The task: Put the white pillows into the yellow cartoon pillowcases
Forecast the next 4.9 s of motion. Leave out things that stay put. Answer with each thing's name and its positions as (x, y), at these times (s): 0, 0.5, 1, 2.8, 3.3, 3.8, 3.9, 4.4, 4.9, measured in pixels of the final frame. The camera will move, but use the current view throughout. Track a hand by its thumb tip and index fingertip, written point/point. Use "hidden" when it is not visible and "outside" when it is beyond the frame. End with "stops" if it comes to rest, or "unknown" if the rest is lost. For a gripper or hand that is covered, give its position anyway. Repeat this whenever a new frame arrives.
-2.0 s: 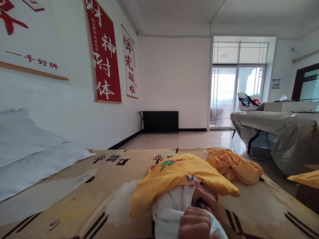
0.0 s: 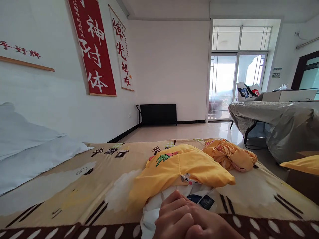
white pillow: (172, 202) (185, 212) (185, 211) hidden (206, 210) (196, 205) (191, 197) (188, 181) (210, 186)
yellow cartoon pillowcase: (178, 167) (185, 164) (183, 165) (180, 166) (185, 165) (182, 160) (181, 157) (176, 156) (180, 161)
left hand: (193, 228)/(187, 238) (178, 188)/(182, 195) (175, 181)/(178, 175) (187, 184)/(188, 190) (204, 222)/(200, 199) (177, 184)/(180, 183) (172, 176)/(174, 178) (171, 176)/(167, 174) (182, 187)/(183, 196)
right hand: outside (186, 205)/(185, 209) (201, 223)/(201, 230) unknown

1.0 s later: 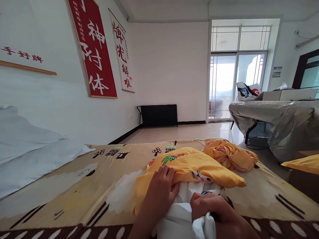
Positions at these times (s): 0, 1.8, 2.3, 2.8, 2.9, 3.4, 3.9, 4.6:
white pillow: (183, 211) hidden (205, 210) (196, 205) (191, 198) (187, 181) (209, 186) (194, 181)
yellow cartoon pillowcase: (182, 166) (179, 167) (184, 166) (182, 161) (180, 158) (176, 157) (179, 162) (193, 151)
left hand: (175, 182)/(177, 176) (187, 185)/(187, 190) (203, 222)/(199, 200) (177, 185)/(180, 184) (171, 177)/(174, 179) (170, 177)/(167, 174) (181, 188)/(182, 197) (165, 172)/(163, 165)

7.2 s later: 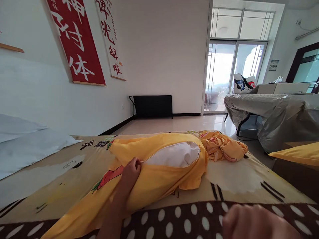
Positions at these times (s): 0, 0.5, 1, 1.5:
left hand: (137, 164)/(138, 165) (168, 174)/(171, 170) (166, 173)/(163, 182) (161, 171)/(156, 179)

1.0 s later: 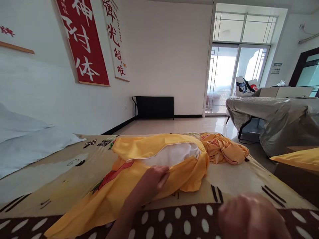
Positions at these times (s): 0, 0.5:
left hand: (168, 173)/(165, 182) (162, 171)/(158, 179)

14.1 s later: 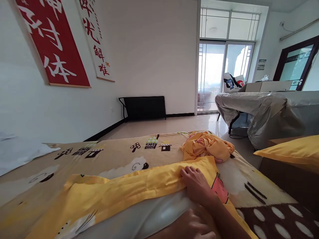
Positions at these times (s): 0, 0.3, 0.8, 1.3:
white pillow: (150, 216) (160, 211) (147, 212) (181, 219)
yellow cartoon pillowcase: (147, 196) (141, 194) (142, 193) (146, 192)
left hand: outside (214, 227)/(205, 233) (201, 208)/(195, 209) (222, 196)/(221, 187)
right hand: (189, 181)/(183, 178) (208, 170)/(199, 163) (207, 170)/(201, 167) (216, 170)/(206, 165)

